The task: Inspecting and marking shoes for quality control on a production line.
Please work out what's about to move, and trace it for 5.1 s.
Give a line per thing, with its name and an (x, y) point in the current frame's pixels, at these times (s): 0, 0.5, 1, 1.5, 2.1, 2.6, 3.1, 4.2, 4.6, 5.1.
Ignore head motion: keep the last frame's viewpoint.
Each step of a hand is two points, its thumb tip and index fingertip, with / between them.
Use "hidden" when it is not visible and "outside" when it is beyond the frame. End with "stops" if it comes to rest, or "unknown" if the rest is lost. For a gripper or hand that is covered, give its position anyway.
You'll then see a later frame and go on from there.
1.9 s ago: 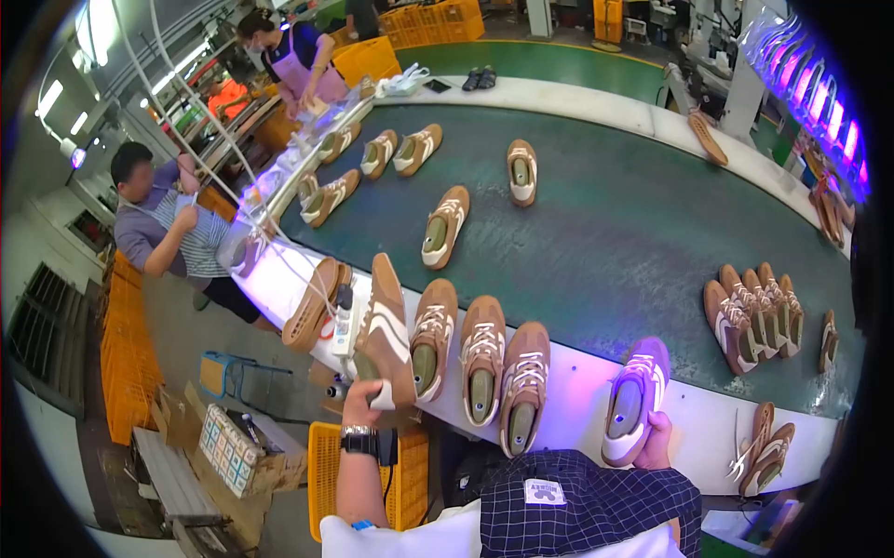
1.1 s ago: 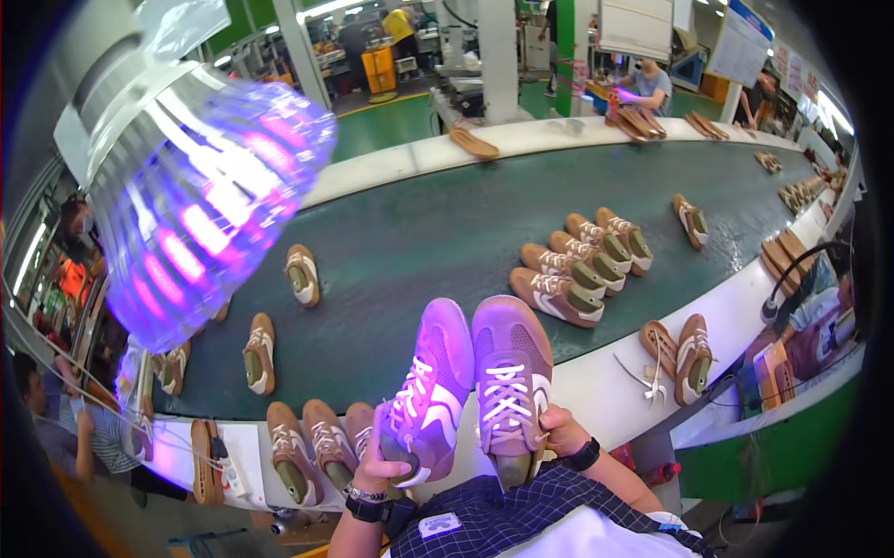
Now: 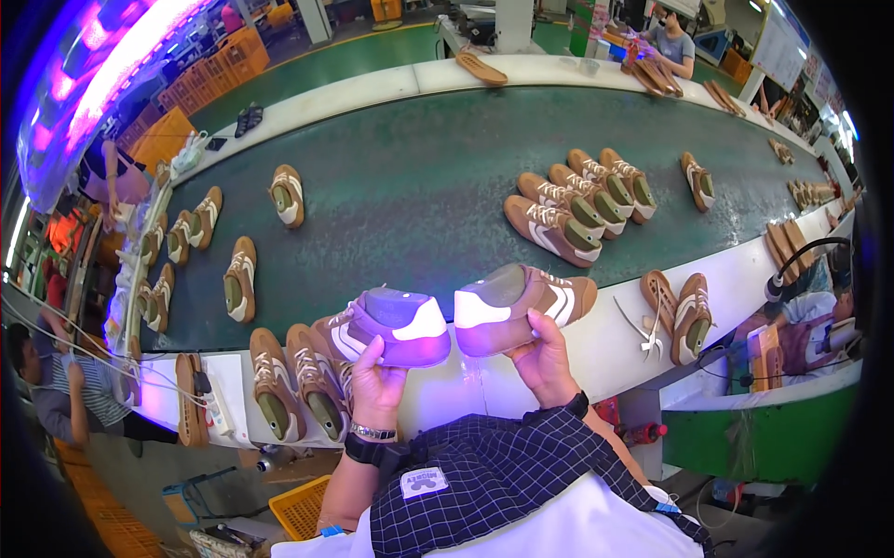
brown sneaker with white stripes: (384, 329) (391, 328) (394, 328) (379, 326) (373, 343) (253, 391) (247, 403) (253, 374) stops
brown sneaker with white stripes: (522, 308) (528, 315) (530, 315) (535, 311) (525, 323) (570, 336) (598, 331) (602, 294) stops
brown sneaker with white stripes: (552, 230) (552, 230) (552, 230) (552, 230) (552, 230) (552, 230) (552, 230) (523, 234) (517, 243) (457, 283)
left hand: (379, 338)/(377, 317) (389, 336)/(388, 317) (392, 334)/(393, 318) (393, 337)/(385, 315) (383, 348)/(384, 328) (245, 412)/(257, 396) (239, 417)/(248, 409) (410, 365)/(412, 355) (435, 349)/(439, 342) (443, 295)/(464, 291)
right hand: (533, 312)/(516, 295) (535, 318)/(518, 304) (534, 318)/(519, 308) (534, 321)/(525, 301) (544, 321)/(527, 307) (595, 329)/(560, 330) (632, 347)/(607, 341) (540, 249)/(549, 239) (521, 262)/(531, 253) (491, 339)/(481, 303)

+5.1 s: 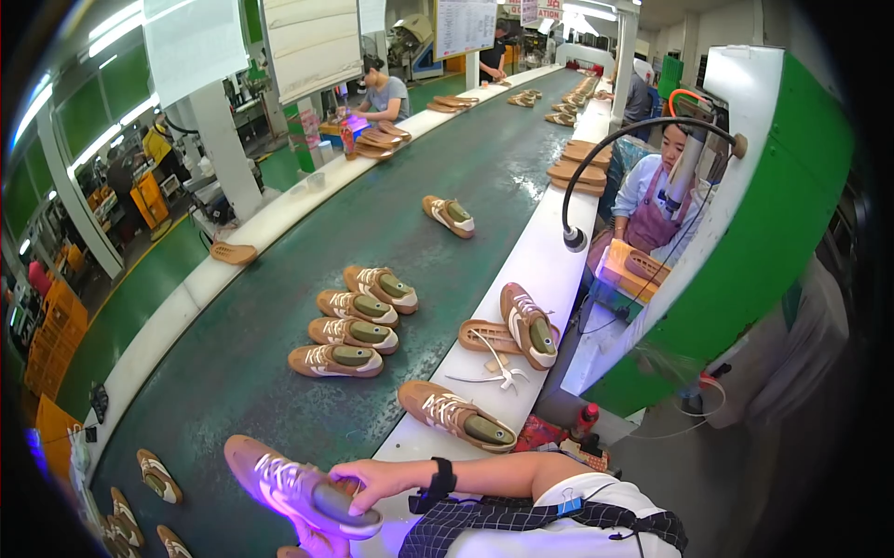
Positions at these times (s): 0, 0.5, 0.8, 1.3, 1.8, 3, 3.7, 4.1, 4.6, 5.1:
brown sneaker with white stripes: (455, 416) (454, 407) (448, 412) (384, 450) (303, 481) (331, 470) (361, 454) (364, 451) stops
brown sneaker with white stripes: (300, 487) (298, 535) (298, 530) (282, 499) (237, 502) (295, 516) (288, 521) (290, 519) (284, 524) (283, 529)
left hand: (301, 500)/(317, 482) outside/(318, 526) (303, 481)/(344, 469) (337, 392)/(377, 381) (326, 409)/(349, 390) (283, 537)/(295, 505) (282, 535)/(280, 518) (284, 532)/(284, 516) (284, 532)/(282, 517) (287, 533)/(279, 521)
right hand: (354, 511)/(330, 486) (487, 417)/(491, 381) (474, 445)/(467, 403) (427, 473)/(396, 441) (330, 486)/(303, 485) (349, 474)/(324, 464) (366, 449)/(355, 441) (369, 449)/(357, 440) stops

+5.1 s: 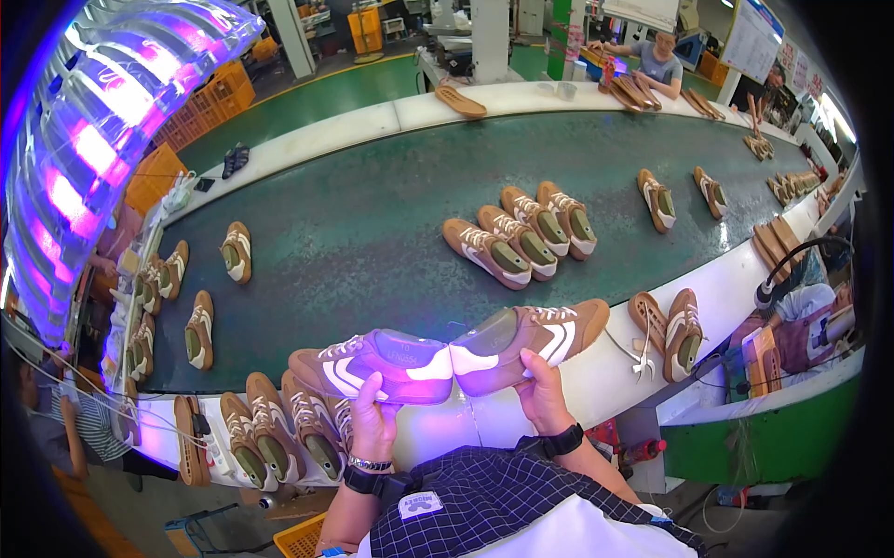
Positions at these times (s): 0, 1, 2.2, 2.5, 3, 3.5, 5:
brown sneaker with white stripes: (527, 345) (605, 360) stops
brown sneaker with white stripes: (373, 368) (403, 404) (389, 397) (378, 382) (389, 384) (372, 357) (371, 360)
brown sneaker with white stripes: (486, 252) (486, 252) (468, 296) (482, 337) (475, 365) (505, 331) (508, 340)
left hand: (377, 375)/(374, 359) (381, 410)/(418, 411) (368, 409)/(393, 405) (362, 393)/(405, 392) (370, 392)/(422, 400) (351, 367)/(361, 342) (358, 367)/(369, 352)
right hand: (528, 352)/(520, 333) (540, 281)/(546, 267) (482, 313)/(464, 307) (525, 339)/(478, 344) (515, 382)/(468, 381) (521, 332)/(502, 315) (508, 343)/(494, 332)

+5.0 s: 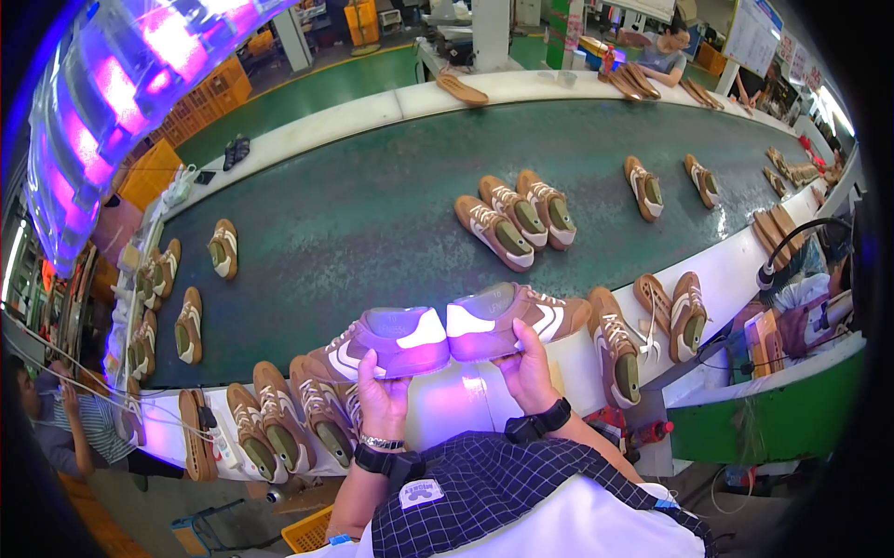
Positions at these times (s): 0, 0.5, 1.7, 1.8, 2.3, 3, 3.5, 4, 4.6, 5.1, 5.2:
brown sneaker with white stripes: (380, 345) (369, 345) (355, 288) (357, 291) (362, 289) (344, 293) stops
brown sneaker with white stripes: (517, 321) (524, 323) (515, 366) (508, 358) (383, 174) stops
brown sneaker with white stripes: (493, 232) (493, 232) (493, 232) (493, 232) (493, 232) (475, 224) (470, 272) (469, 289) (499, 330) stops
brown sneaker with white stripes: (348, 399) (348, 399) (348, 399) (348, 399) (348, 399) (392, 392) (399, 399) (386, 392) (424, 358) (414, 366) (412, 366)
left hand: (369, 351)/(379, 336) (370, 353)/(371, 336) (350, 312)/(339, 309) (363, 325)/(343, 312) (364, 332)/(350, 324) (382, 442)/(343, 426) (410, 443)/(361, 423) (398, 432)/(372, 398) (408, 422)/(399, 362) (408, 417)/(385, 349) (407, 415)/(382, 341)
right hand: (520, 323)/(504, 312) (523, 328)/(513, 312) (544, 363)/(517, 365) (535, 346)/(514, 340) (437, 194)/(447, 193) (476, 256)/(490, 241) (476, 299)/(485, 274) (498, 314)/(479, 287) (539, 379)/(506, 321) (541, 383)/(518, 319) (550, 374)/(517, 313)

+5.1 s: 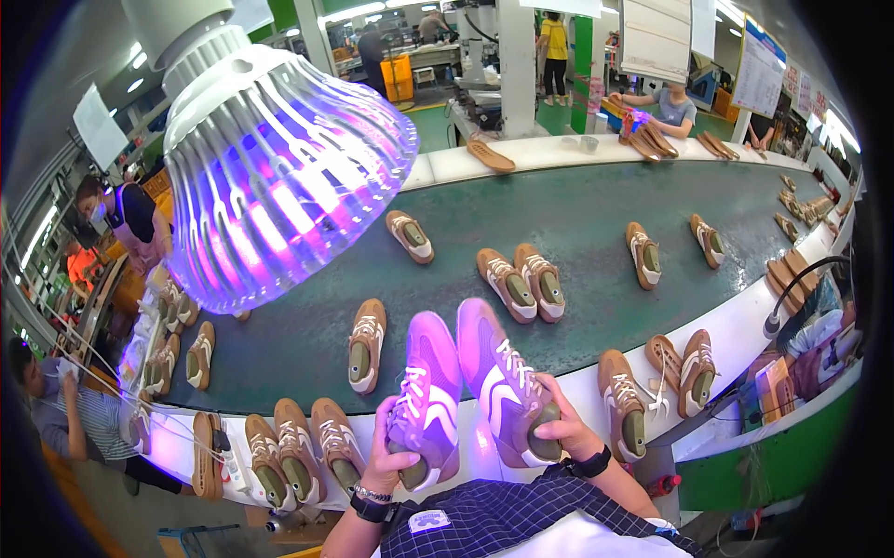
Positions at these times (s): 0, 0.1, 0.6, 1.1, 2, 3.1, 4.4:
brown sneaker with white stripes: (506, 384) (506, 376) (497, 406) (510, 400) (533, 390) stops
brown sneaker with white stripes: (426, 400) (427, 394) (431, 418) (422, 412) (406, 406) (405, 406) (411, 412)
left hand: (415, 459)/(400, 396) (415, 454)/(398, 388) (414, 447)/(436, 411) (406, 433)/(429, 400) (386, 411)/(397, 399) (387, 411)/(397, 401) (393, 415)/(397, 403)
right hand: (543, 433)/(526, 375) (550, 423)/(524, 369) (533, 419)/(489, 398) (536, 412)/(503, 383) (554, 383)/(543, 370) stops

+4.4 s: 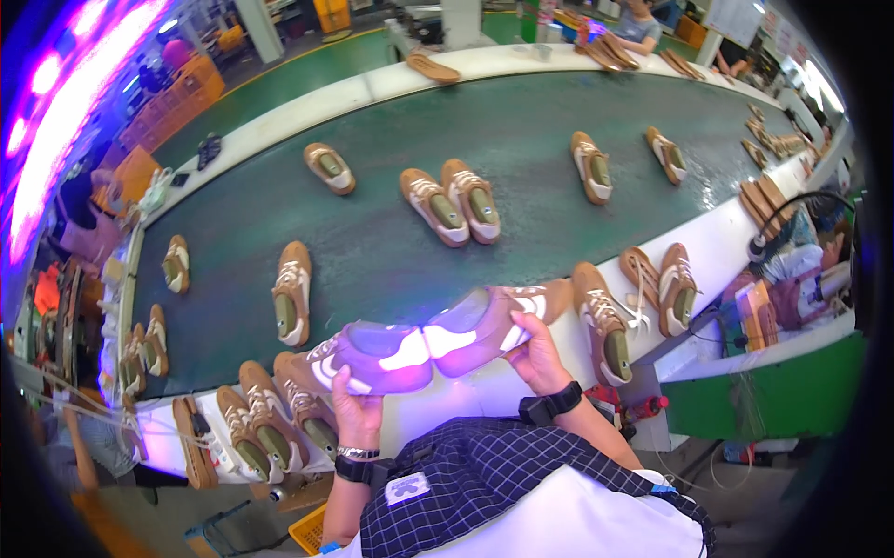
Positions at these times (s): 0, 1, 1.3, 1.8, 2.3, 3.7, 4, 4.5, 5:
brown sneaker with white stripes: (601, 324) (559, 335) (555, 335) (505, 312) (500, 316) (501, 318) (507, 312) (495, 323) (491, 324)
brown sneaker with white stripes: (494, 325) (473, 389) stops
brown sneaker with white stripes: (366, 359) (380, 366) (374, 367) (363, 346) (366, 344) (359, 348) (353, 349) (372, 357) (346, 319)
left hand: (344, 368)/(349, 352) (361, 371)/(369, 344) (355, 368)/(364, 344) (340, 356)/(350, 339) (343, 354)/(355, 338) (346, 355)/(352, 338) (345, 358)/(345, 340) (343, 365)/(372, 341) (301, 314)/(331, 298)
right hand: (518, 311)/(505, 299) (567, 353)/(574, 335) (560, 346)/(552, 336) (517, 307)/(497, 292) (508, 313)/(492, 302) (507, 319)/(492, 306) (510, 322)/(498, 300) (520, 337)/(493, 319) (525, 335)/(494, 337)

